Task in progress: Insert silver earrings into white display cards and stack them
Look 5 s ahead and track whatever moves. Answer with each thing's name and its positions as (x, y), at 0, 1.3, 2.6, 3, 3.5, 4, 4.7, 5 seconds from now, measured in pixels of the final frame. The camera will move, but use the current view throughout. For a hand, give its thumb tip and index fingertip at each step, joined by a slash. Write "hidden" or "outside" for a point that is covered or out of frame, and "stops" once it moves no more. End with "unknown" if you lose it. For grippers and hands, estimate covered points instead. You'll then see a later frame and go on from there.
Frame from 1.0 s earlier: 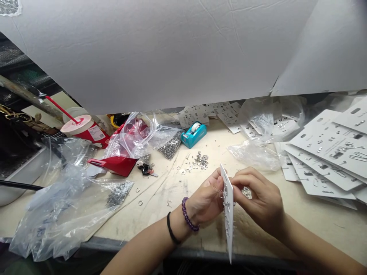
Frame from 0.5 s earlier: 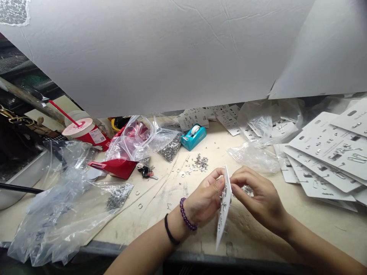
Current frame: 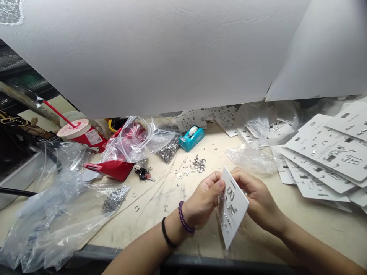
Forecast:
white earring display card: (232, 206) (224, 176) (232, 160) (234, 171) (238, 173) (241, 174) (225, 155) (225, 155)
left hand: (226, 181)/(225, 188) (215, 170)/(215, 164) (212, 169)/(209, 164) (219, 171)/(214, 171) (222, 175)/(221, 174) (223, 180)/(224, 181) (216, 168)/(214, 167) (218, 168)/(215, 168)
right hand: (226, 187)/(228, 192) (231, 168)/(230, 162) (243, 160)/(241, 155) (244, 165)/(242, 163) (246, 161)/(244, 156) (246, 159)/(245, 153) (238, 166)/(235, 156) (238, 164)/(236, 156)

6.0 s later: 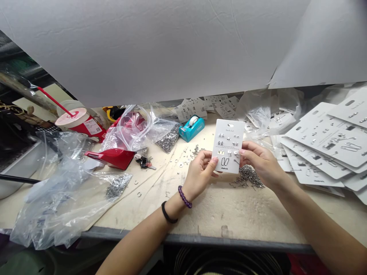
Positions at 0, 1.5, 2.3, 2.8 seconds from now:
white earring display card: (228, 146) (225, 144) (224, 142) (245, 175)
left hand: (220, 158)/(217, 159) (218, 156)/(214, 157) (213, 153)/(213, 153) (212, 161)/(212, 157)
right hand: (238, 150)/(232, 149) (237, 153)/(234, 151) (239, 151)/(236, 142) (242, 163)/(239, 159)

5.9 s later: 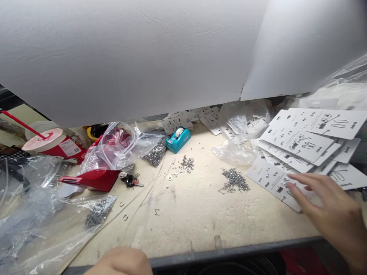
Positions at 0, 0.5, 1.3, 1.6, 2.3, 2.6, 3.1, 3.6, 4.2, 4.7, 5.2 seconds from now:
white earring display card: (278, 183) (286, 185) stops
white earring display card: hidden hidden hidden hidden (206, 141) (203, 156) (208, 159) (204, 160) (210, 156) (213, 158) (215, 159)
right hand: (289, 186)/(286, 177) (245, 170)/(234, 175) (231, 182)/(224, 174) (231, 178)/(231, 182) (234, 174)/(231, 176) (239, 167)/(231, 166) (241, 163)/(234, 161) (240, 167)/(233, 165) (236, 174)/(231, 173) (228, 170)/(224, 168) (230, 168)/(227, 165)

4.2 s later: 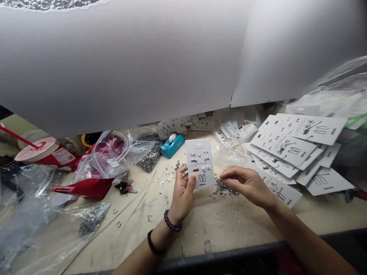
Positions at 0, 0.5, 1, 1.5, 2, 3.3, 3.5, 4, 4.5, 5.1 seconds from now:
white earring display card: (200, 163) (202, 165) (205, 166) (205, 169) (197, 173) (160, 168) (172, 173) (176, 173) (180, 175) (182, 177)
silver hoop earring: hidden hidden hidden hidden hidden (183, 168) (183, 175) (185, 179) hidden hidden
left hand: (195, 174)/(191, 169) (202, 180)/(195, 172) (205, 182)/(198, 174) (205, 184)/(198, 175) (208, 185)/(199, 170) (161, 179)/(168, 173) (174, 180)/(180, 179) (180, 179)/(185, 176) (183, 181)/(187, 182) (185, 185)/(186, 183)
right hand: (223, 181)/(219, 180) (217, 177)/(214, 174) (219, 175)/(216, 172) (216, 177)/(214, 168) (210, 180)/(206, 182) (180, 167)/(183, 173) (184, 177)/(184, 183) (186, 181)/(183, 183) (188, 183)/(185, 184) (187, 187)/(186, 190)

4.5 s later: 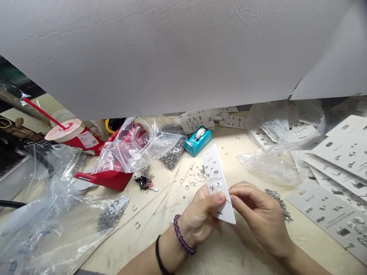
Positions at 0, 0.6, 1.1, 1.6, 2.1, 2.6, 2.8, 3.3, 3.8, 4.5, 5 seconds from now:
white earring display card: (218, 183) (221, 187) (208, 172) (212, 169) (232, 164) (255, 168) (254, 167) (252, 171) (247, 175) (197, 154) (184, 150)
silver earring: hidden hidden hidden hidden (251, 180) (246, 186) (243, 189) (241, 191) hidden hidden hidden
left hand: (226, 195)/(227, 195) (231, 202)/(226, 195) (218, 188)/(213, 176) (219, 180)/(214, 167) (239, 189)/(230, 168) (243, 185)/(234, 181) (244, 188)/(235, 182) (244, 193)/(238, 186) (239, 186)/(232, 177) (204, 171)/(203, 164) (192, 162)/(193, 162)
right hand: (229, 197)/(226, 197) (229, 202)/(227, 207) (258, 176)/(256, 182) (256, 181)/(255, 188) (261, 187)/(256, 183) (259, 193)/(247, 186) (252, 197)/(247, 193) (247, 195)/(243, 193) (285, 178)/(289, 168) (251, 166)/(241, 163) (209, 159)/(207, 162)

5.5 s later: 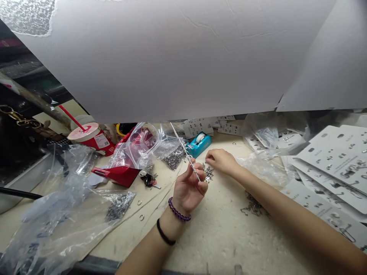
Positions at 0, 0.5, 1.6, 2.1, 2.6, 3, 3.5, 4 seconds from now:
white earring display card: (186, 153) (195, 158) (219, 179) (219, 184) (226, 185) (230, 189) (239, 187) (213, 167)
left hand: (194, 167)/(192, 161) (202, 170)/(200, 165) (222, 187)/(219, 183) (227, 193)/(221, 187) (228, 192)/(227, 183) (232, 196)/(230, 187) (231, 190)/(228, 184) (225, 183)/(219, 175)
right hand: (209, 160)/(208, 162) (204, 163)/(206, 164) (227, 185)/(222, 188) (226, 189)/(225, 195) (229, 188)/(226, 192) (227, 192)/(226, 196) (246, 189)/(242, 195) (255, 185)/(251, 190)

